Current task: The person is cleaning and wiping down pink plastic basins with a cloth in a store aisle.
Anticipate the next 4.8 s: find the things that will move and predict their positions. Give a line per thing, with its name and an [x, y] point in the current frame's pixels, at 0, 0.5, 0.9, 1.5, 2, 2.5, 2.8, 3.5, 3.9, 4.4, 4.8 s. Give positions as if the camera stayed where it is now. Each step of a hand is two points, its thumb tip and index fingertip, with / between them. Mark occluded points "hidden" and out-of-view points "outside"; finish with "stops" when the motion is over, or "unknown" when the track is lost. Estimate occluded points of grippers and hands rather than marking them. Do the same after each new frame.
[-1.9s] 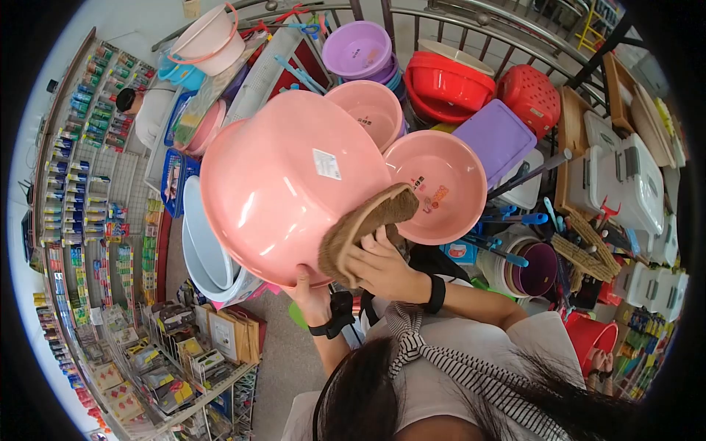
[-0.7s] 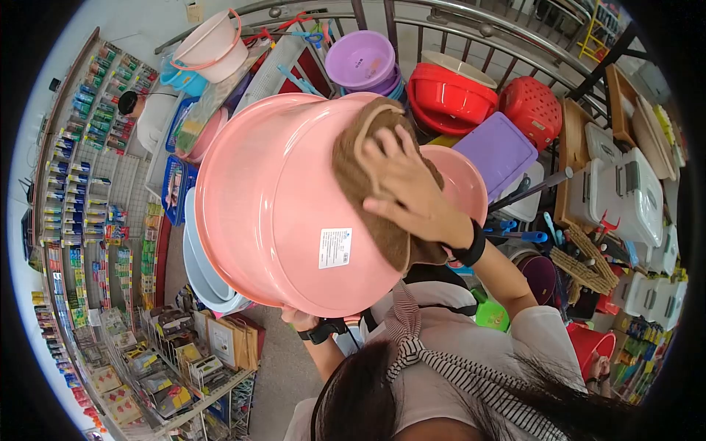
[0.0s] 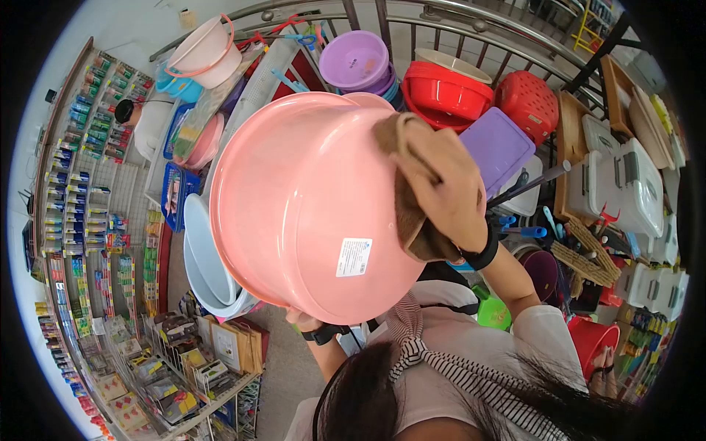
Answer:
large pink plastic basin: [316, 207] [327, 206] [322, 206] [304, 211] [305, 211] [326, 202] [330, 205] [332, 199] [326, 203] stops
brown cloth: [413, 187] [410, 210] [410, 207] [379, 190] [371, 197] [368, 198] [372, 192] [368, 230] [390, 208] [417, 187] [413, 190]
left hand: [294, 303]/[293, 269] [290, 298]/[288, 265] [289, 300]/[290, 267] [278, 293]/[284, 272] [286, 288]/[288, 263] [296, 286]/[294, 258] [301, 290]/[292, 255] [295, 283]/[289, 252] [299, 289]/[292, 253] [292, 291]/[295, 263] [292, 296]/[291, 264]
right hand: [408, 158]/[409, 128] [393, 198]/[400, 182] [395, 188]/[400, 176] [384, 215]/[363, 172] [371, 183]/[354, 155] [354, 206]/[342, 176] [369, 179]/[356, 152] [365, 250]/[346, 240] [388, 197]/[376, 171] [411, 154]/[404, 134] [406, 159]/[399, 137]

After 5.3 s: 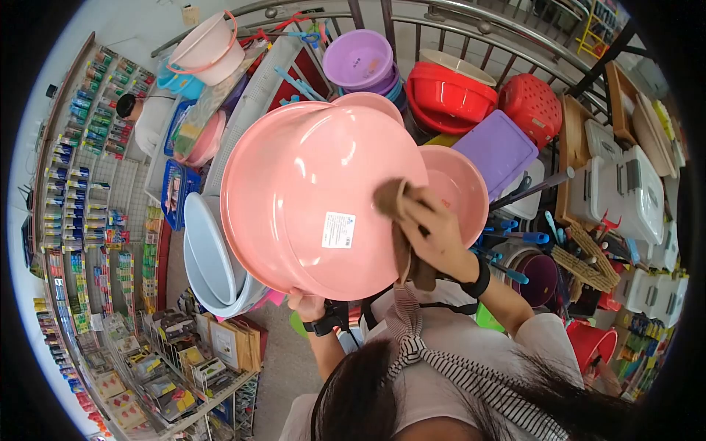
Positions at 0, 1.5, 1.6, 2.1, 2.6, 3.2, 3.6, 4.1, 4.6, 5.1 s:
large pink plastic basin: [323, 201] [315, 194] [319, 193] [321, 199] [304, 207] [312, 207] [297, 203] [312, 214] [321, 214] [306, 214]
brown cloth: [404, 225] [371, 231] [372, 247] [382, 230] [406, 215] [380, 244] [377, 225] [387, 199] [408, 205] [397, 214]
left hand: [289, 290]/[292, 257] [289, 290]/[286, 255] [283, 286]/[287, 253] [287, 290]/[291, 263] [296, 286]/[291, 268] [286, 296]/[290, 267] [278, 304]/[281, 267] [287, 308]/[287, 273] [286, 309]/[289, 271] [281, 308]/[281, 273]
right hand: [403, 219]/[396, 203] [380, 248]/[362, 234] [376, 269]/[353, 258] [383, 255]/[365, 237] [401, 205]/[396, 178] [375, 268]/[369, 253] [372, 225]/[357, 198] [383, 190]/[368, 164] [407, 188]/[398, 161] [398, 217]/[388, 196]

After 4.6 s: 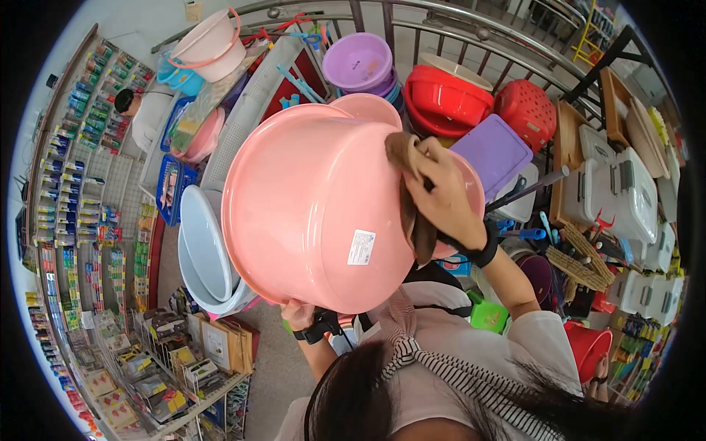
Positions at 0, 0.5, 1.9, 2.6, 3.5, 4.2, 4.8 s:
large pink plastic basin: [322, 207] [307, 208] [311, 196] [329, 201] [329, 201] [321, 198] [332, 199]
brown cloth: [413, 194] [401, 204] [383, 207] [420, 225] [397, 169] [401, 167] [387, 202]
left hand: [285, 303]/[288, 265] [279, 302]/[279, 267] [288, 293]/[283, 257] [312, 281]/[288, 254] [320, 288]/[298, 257] [294, 296]/[274, 262] [307, 292]/[274, 254]
right hand: [411, 178]/[403, 151] [402, 207]/[393, 185] [383, 229]/[370, 209] [427, 216]/[415, 197] [408, 184]/[390, 164] [409, 183]/[399, 162] [401, 225]/[376, 204]

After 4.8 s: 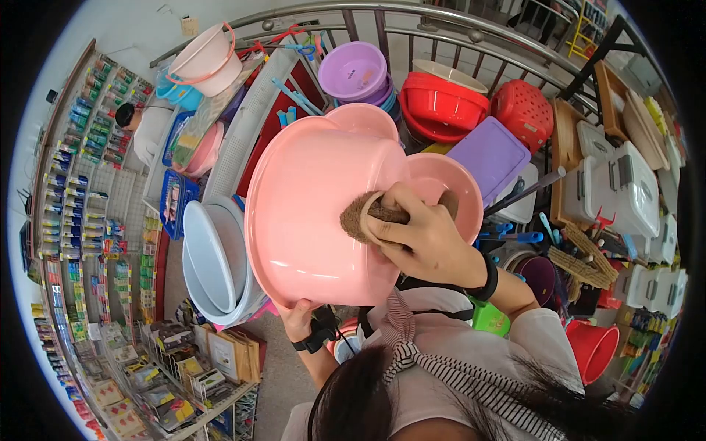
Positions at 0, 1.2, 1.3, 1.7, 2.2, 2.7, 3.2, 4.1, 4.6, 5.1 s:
large pink plastic basin: [327, 212] [322, 216] [317, 215] [323, 221] [341, 234] [301, 206] [299, 202] [340, 214] [348, 207] [356, 206]
brown cloth: [375, 216] [424, 186] [427, 188] [431, 183] [436, 193] [398, 243] [363, 276] [386, 228] [379, 228] [382, 220]
left hand: [304, 303]/[273, 266] [298, 319]/[280, 280] [298, 318]/[279, 283] [300, 285]/[284, 274] [296, 299]/[292, 279] [271, 286]/[266, 266] [277, 293]/[276, 265] [331, 288]/[325, 287] [350, 274]/[340, 273] [356, 273]/[350, 267]
right hand: [389, 238]/[364, 218] [417, 182]/[409, 154] [426, 169]/[419, 155] [424, 170]/[415, 146] [442, 198]/[425, 177] [398, 247]/[393, 234] [359, 289]/[363, 277] [394, 233]/[385, 218] [371, 243]/[362, 231] [376, 246]/[361, 226]

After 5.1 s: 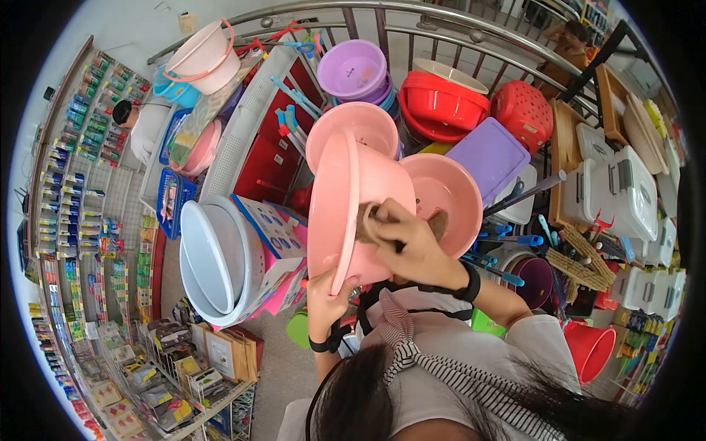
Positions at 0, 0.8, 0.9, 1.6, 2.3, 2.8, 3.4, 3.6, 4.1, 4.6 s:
large pink plastic basin: [357, 209] [355, 194] [362, 196] [361, 197] [372, 209] [374, 213] [358, 218] [354, 216] [360, 226] [394, 222]
brown cloth: [384, 225] [391, 231] [387, 231] [373, 241] [387, 262] [387, 256] [423, 225] [420, 221] [422, 243] [488, 259]
left hand: [357, 277]/[351, 271] [359, 274]/[356, 263] [371, 275]/[359, 250] [349, 253]/[344, 229] [344, 260]/[346, 236] [358, 268]/[346, 245] [368, 283]/[363, 264] [361, 289]/[365, 268] [362, 294]/[370, 276] [391, 305]/[409, 289]
right hand: [378, 251]/[363, 231] [368, 223]/[377, 211] [366, 231]/[380, 228] [371, 264]/[365, 249] [372, 279]/[360, 267] [383, 246]/[370, 232] [427, 181]/[429, 175] [423, 218]/[408, 203] [428, 248]/[415, 239] [496, 210]/[477, 213]

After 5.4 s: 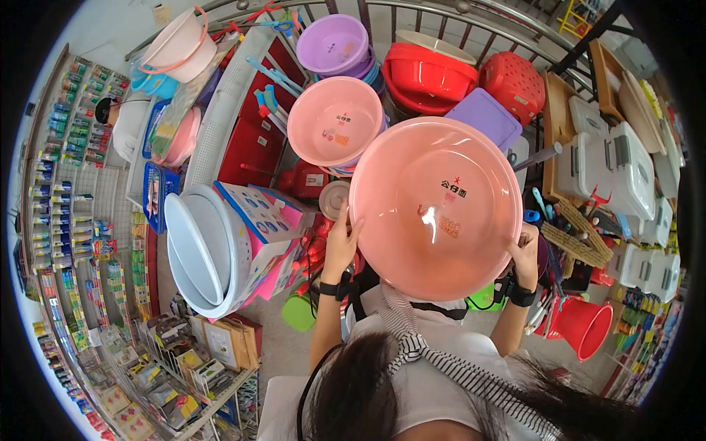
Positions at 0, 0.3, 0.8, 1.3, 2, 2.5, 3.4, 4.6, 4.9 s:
large pink plastic basin: [435, 207] [432, 222] [408, 190] [415, 187] [417, 185] [418, 184] [417, 186] [416, 185] [404, 168]
brown cloth: hidden hidden hidden [461, 249] [459, 244] [454, 240] [455, 239] [467, 238] [447, 179]
left hand: [362, 221]/[348, 204] [360, 214]/[357, 213] [343, 186]/[333, 177] [366, 177]/[355, 165] [366, 183]/[353, 165] [377, 164]/[369, 140] [383, 169]/[368, 144] [343, 165]/[331, 154] [306, 178]/[297, 178]
right hand: [503, 238]/[504, 241] [500, 244]/[507, 257] [470, 203]/[476, 218] [465, 205]/[469, 216] [480, 206]/[477, 223] [454, 208]/[468, 210] [456, 209]/[464, 215] [462, 207]/[475, 212] [423, 141]/[432, 148]

